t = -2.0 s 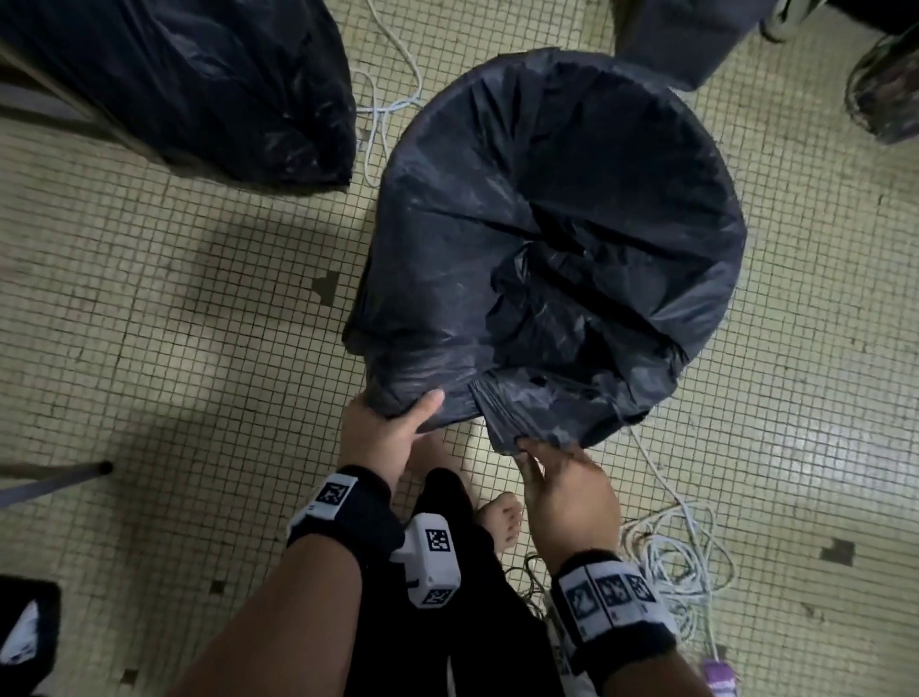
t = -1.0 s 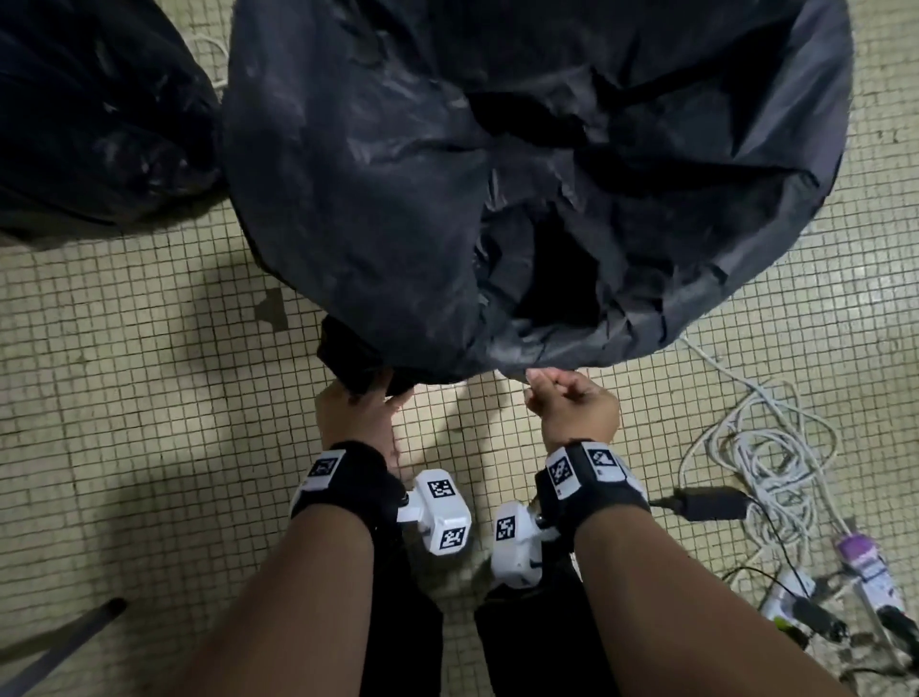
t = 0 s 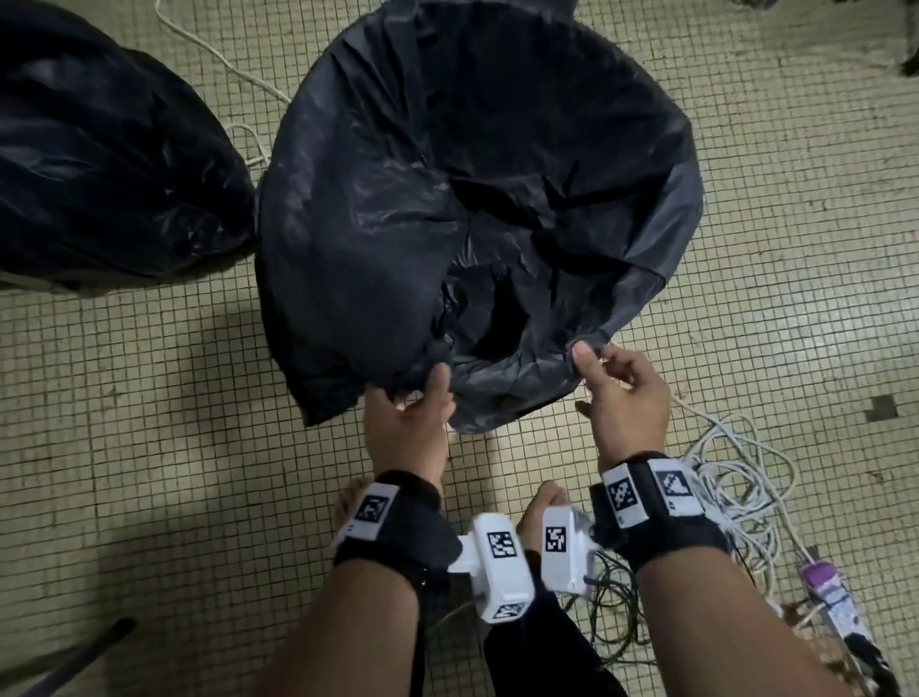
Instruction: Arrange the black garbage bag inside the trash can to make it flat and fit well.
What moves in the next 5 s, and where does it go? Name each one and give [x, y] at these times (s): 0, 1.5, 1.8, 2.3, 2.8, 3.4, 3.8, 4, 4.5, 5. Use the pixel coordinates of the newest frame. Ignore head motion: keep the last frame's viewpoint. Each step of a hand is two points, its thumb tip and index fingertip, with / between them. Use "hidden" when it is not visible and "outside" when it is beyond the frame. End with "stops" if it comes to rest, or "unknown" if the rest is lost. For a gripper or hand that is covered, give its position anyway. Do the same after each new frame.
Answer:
round trash can lined with black garbage bag: [481, 216] [446, 267] [446, 259] [439, 253] [435, 252] [436, 256] [438, 258] [435, 260] [434, 250] [433, 250]
left hand: [444, 366]/[416, 364] [399, 460]/[388, 452] [395, 469]/[392, 467] [373, 436]/[382, 443] [373, 411]/[357, 390] [331, 435]/[361, 435] [384, 442]/[390, 441] [369, 441]/[366, 442] [397, 410]/[388, 408] [285, 346]/[275, 336]
right hand: [582, 344]/[593, 351] [546, 459]/[563, 481] [532, 433]/[548, 454] [602, 399]/[616, 380] [542, 384]/[575, 381] [598, 377]/[581, 405] [613, 407]/[600, 428] [632, 385]/[639, 397] [602, 339]/[595, 358] [498, 413]/[507, 440]

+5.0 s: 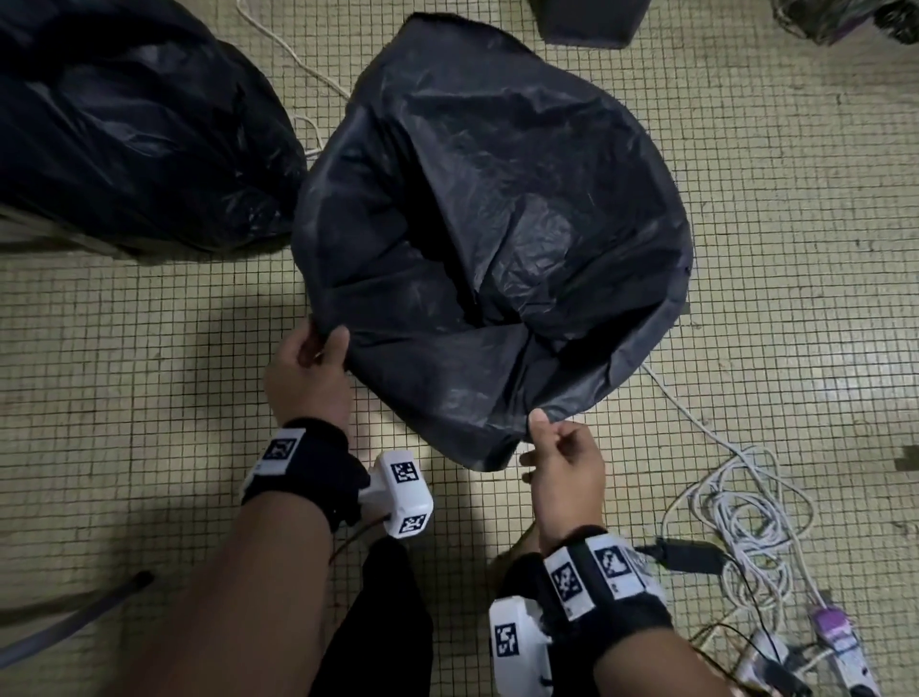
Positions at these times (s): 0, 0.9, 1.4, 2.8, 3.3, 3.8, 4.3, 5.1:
round trash can lined with black garbage bag: [491, 251] [476, 236] [476, 239] [472, 244] [469, 249] [462, 251] [463, 260] [458, 254]
left hand: [343, 327]/[335, 317] [385, 386]/[380, 382] [382, 416]/[382, 402] [333, 342]/[324, 332] [421, 397]/[402, 403] [327, 377]/[327, 371] [381, 421]/[395, 418] [424, 412]/[409, 415]
right hand: [535, 412]/[541, 439] [562, 391]/[559, 415] [585, 426]/[580, 442] [532, 398]/[554, 418] [593, 359]/[607, 360] [556, 394]/[545, 415] [584, 437]/[580, 454] [592, 345]/[605, 349]

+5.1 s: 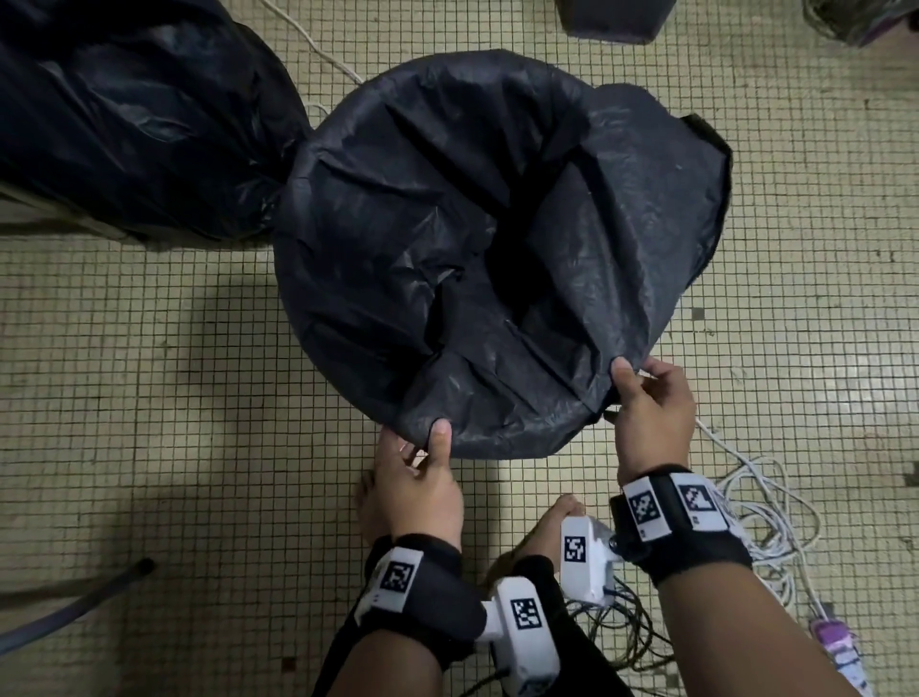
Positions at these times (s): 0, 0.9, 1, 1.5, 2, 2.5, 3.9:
round trash can lined with black garbage bag: [481, 256] [483, 254] [483, 249] [478, 254] [480, 246] [477, 246] [486, 326]
left hand: [441, 418]/[424, 420] [375, 414]/[392, 424] [396, 422]/[405, 420] [396, 459]/[394, 454] [419, 391]/[375, 399] [326, 356]/[324, 371] [409, 484]/[391, 474]
right hand: [616, 355]/[629, 360] [601, 385]/[595, 412] [623, 402]/[614, 426] [609, 411]/[602, 432] [640, 329]/[660, 328] [667, 337]/[651, 356] [596, 455]/[613, 464]

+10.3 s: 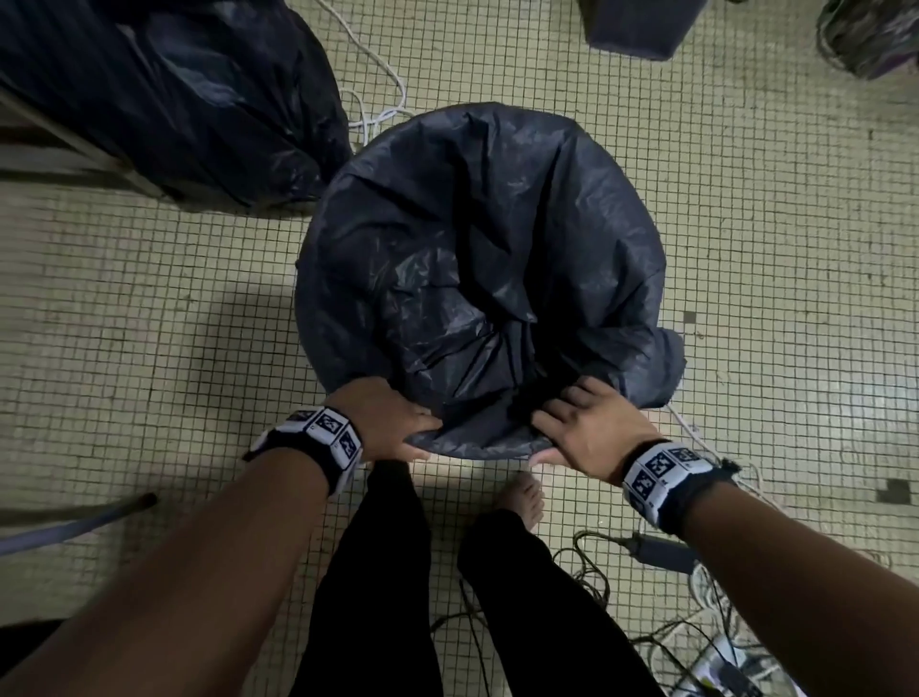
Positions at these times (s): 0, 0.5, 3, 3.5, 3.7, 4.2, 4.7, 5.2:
round trash can lined with black garbage bag: [482, 285] [467, 285] hidden hidden hidden [457, 344] [453, 335] [444, 321]
left hand: [432, 457]/[448, 419] [448, 479]/[452, 411] unknown
right hand: [529, 459]/[552, 424] [508, 464]/[511, 414] unknown

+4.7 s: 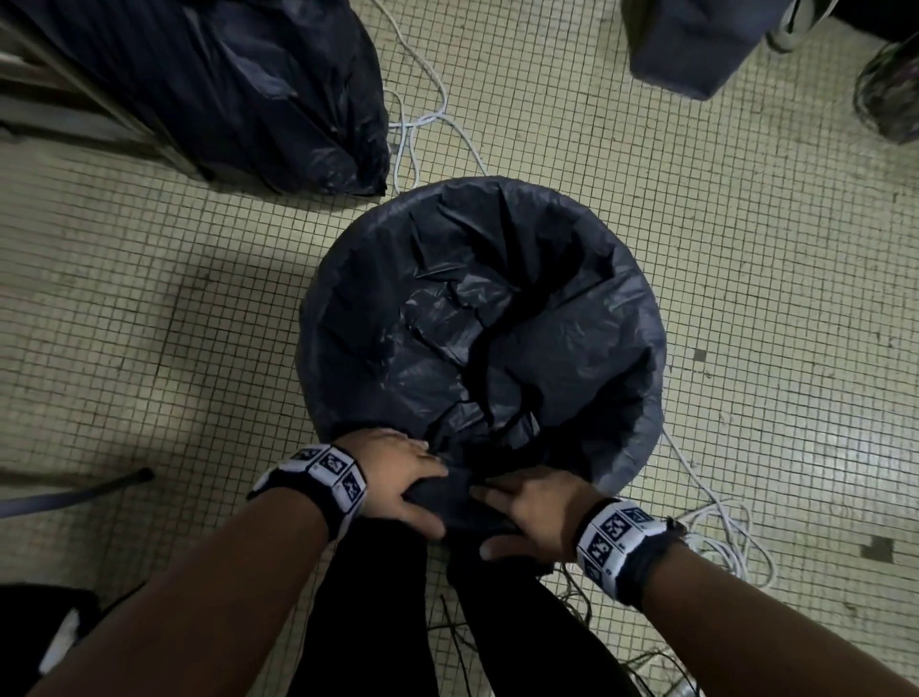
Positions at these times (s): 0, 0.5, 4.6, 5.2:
round trash can lined with black garbage bag: [482, 356] [474, 341] stops
left hand: [444, 535]/[448, 474] [381, 506]/[387, 466] [345, 401]/[349, 362] [339, 465]/[363, 436]
right hand: [481, 546]/[473, 483] [438, 526]/[451, 475] [454, 468]/[461, 429] [430, 530]/[440, 481]

